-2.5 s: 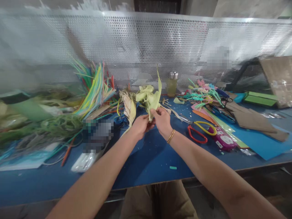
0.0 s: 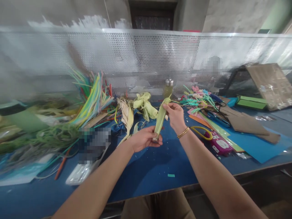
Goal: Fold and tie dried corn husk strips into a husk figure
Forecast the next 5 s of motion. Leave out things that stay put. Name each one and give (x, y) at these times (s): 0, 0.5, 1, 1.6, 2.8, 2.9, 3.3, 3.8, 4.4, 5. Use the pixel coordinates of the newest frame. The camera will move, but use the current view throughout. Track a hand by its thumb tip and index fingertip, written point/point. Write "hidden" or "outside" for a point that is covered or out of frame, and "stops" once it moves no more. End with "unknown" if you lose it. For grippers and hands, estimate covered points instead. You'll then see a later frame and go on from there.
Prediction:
long pale green corn husk: (161, 119) (159, 117) (157, 117) (160, 119) (141, 109) (115, 104) (111, 107) (119, 106) (144, 114) (145, 119)
small curled husk scrap: (136, 128) (136, 128) (136, 128) (136, 128) (136, 128) (136, 128) (133, 136) (138, 127) hidden hidden
left hand: (160, 136)/(163, 132) (158, 130)/(161, 129) (159, 129)/(160, 131) (160, 131)/(162, 134) (143, 116)/(144, 122) (126, 110)/(128, 114) (118, 111)/(121, 113) (125, 111)/(128, 113) (146, 119)/(148, 122) (143, 116)/(149, 121)
right hand: (164, 105)/(167, 107) (161, 107)/(165, 109) (164, 105)/(167, 103) (165, 106)/(169, 107) (163, 106)/(165, 107) (155, 113)/(157, 114) (133, 131)/(140, 130) (141, 117)/(146, 120) (144, 120)/(147, 122) (144, 119)/(150, 123)

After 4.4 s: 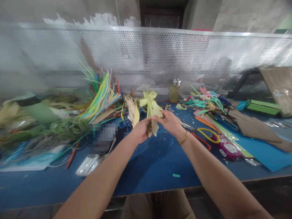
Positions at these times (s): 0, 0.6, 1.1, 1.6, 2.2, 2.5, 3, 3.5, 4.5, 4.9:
long pale green corn husk: (152, 113) (153, 117) (155, 118) (154, 117) (160, 115) (161, 118) (164, 120) (165, 121) (167, 119) (167, 119)
left hand: (153, 118)/(155, 121) (150, 114)/(156, 120) (154, 116)/(159, 121) (157, 131)/(158, 122) (158, 135)/(164, 122) (159, 136)/(166, 124) (158, 138)/(167, 126) (164, 131)/(166, 133) stops
right hand: (152, 118)/(154, 121) (151, 118)/(157, 121) (152, 117)/(156, 120) (153, 117)/(156, 119) (164, 109)/(166, 109) (165, 109)/(165, 107) (172, 103)/(173, 105) (175, 102)/(181, 100) (179, 101)/(182, 101) (177, 104)/(180, 105)

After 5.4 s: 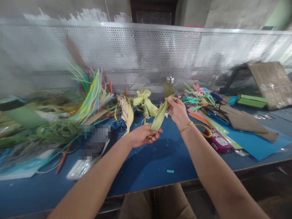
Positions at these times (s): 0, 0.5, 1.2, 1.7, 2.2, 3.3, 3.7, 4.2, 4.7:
long pale green corn husk: (160, 116) (148, 105) (147, 105) (149, 104) (147, 104) (151, 106) (150, 107) (152, 107) (155, 108)
left hand: (158, 133)/(161, 132) (151, 124)/(150, 122) (152, 120)/(151, 122) (151, 120)/(150, 124) (147, 120)/(148, 122) (152, 122)/(151, 124) (151, 121)/(149, 125) (151, 122)/(150, 125) (152, 122)/(155, 124)
right hand: (168, 99)/(170, 100) (147, 117)/(151, 120) (148, 118)/(152, 122) (147, 117)/(153, 122) (149, 115)/(149, 112) (151, 116)/(153, 109) (149, 114)/(152, 115) (152, 114)/(151, 114) (155, 109)/(157, 109)

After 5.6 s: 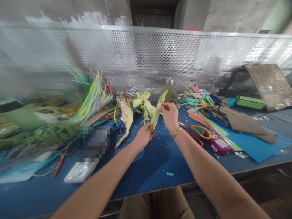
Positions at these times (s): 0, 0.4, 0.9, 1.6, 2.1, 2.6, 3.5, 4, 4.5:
long pale green corn husk: (157, 112) (158, 114) (159, 114) (162, 116) (160, 119) (152, 119) (149, 110) (153, 113) (161, 118)
left hand: (155, 126)/(157, 128) (155, 127)/(158, 129) (157, 128)/(159, 130) (158, 130)/(160, 133) (161, 132)/(161, 131) (158, 126)/(160, 123) (153, 126)/(152, 126) (156, 128)/(155, 128) (160, 133)/(160, 134)
right hand: (160, 106)/(161, 106) (163, 105)/(164, 105) (163, 104)/(162, 104) (168, 102)/(166, 103) (164, 102)/(164, 104) (157, 103)/(157, 105) (154, 108)/(152, 118) (151, 116)/(152, 117) (163, 107)/(162, 108)

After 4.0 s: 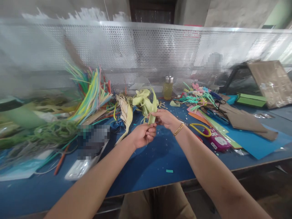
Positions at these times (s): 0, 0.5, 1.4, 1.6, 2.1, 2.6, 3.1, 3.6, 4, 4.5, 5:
long pale green corn husk: (153, 111) (161, 116) (149, 129) (147, 131) (143, 139) (140, 141) (141, 139) (140, 142) (139, 139) (136, 133) (132, 130)
left hand: (155, 126)/(154, 126) (160, 131)/(159, 132) (149, 118)/(154, 118) (151, 118)/(155, 116) (152, 119)/(152, 120) (148, 113)/(149, 121) (148, 118)/(147, 122) (149, 121)/(149, 123) (147, 120)/(146, 122) (135, 112)/(134, 112) (127, 111)/(125, 111)
right hand: (150, 114)/(151, 116) (162, 105)/(162, 106) (146, 111)/(148, 115) (143, 112)/(148, 116) (144, 112)/(148, 117) (144, 113)/(147, 117) (144, 115)/(144, 117) (145, 113)/(149, 119) (161, 103)/(161, 103) (176, 113)/(175, 114) (174, 119)/(173, 119)

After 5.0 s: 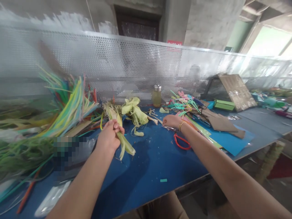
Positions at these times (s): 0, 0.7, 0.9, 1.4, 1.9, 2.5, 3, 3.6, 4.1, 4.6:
long pale green corn husk: (124, 141) (125, 142) (117, 139) (119, 139) (124, 135) (122, 143) (136, 148) (126, 152) stops
red and yellow handled scissors: (181, 137) (181, 137) (181, 137) (181, 137) (181, 137) (181, 137) (181, 137) (181, 137) (185, 137) (179, 144)
left hand: (117, 122)/(116, 122) (115, 123)/(114, 124) (101, 122)/(102, 122) (111, 121)/(112, 122) (111, 122)/(112, 122) (119, 126)/(120, 126) (140, 123)/(141, 128) (134, 130)/(135, 134) (133, 129)/(134, 133) (132, 127)/(134, 133)
right hand: (165, 126)/(164, 126) (128, 128)/(128, 128) (129, 125)/(129, 125) (126, 115)/(126, 116) (132, 132)/(134, 134) (165, 114)/(166, 117) (150, 131)/(149, 133) (175, 128)/(176, 124) (188, 138)/(185, 130) unknown

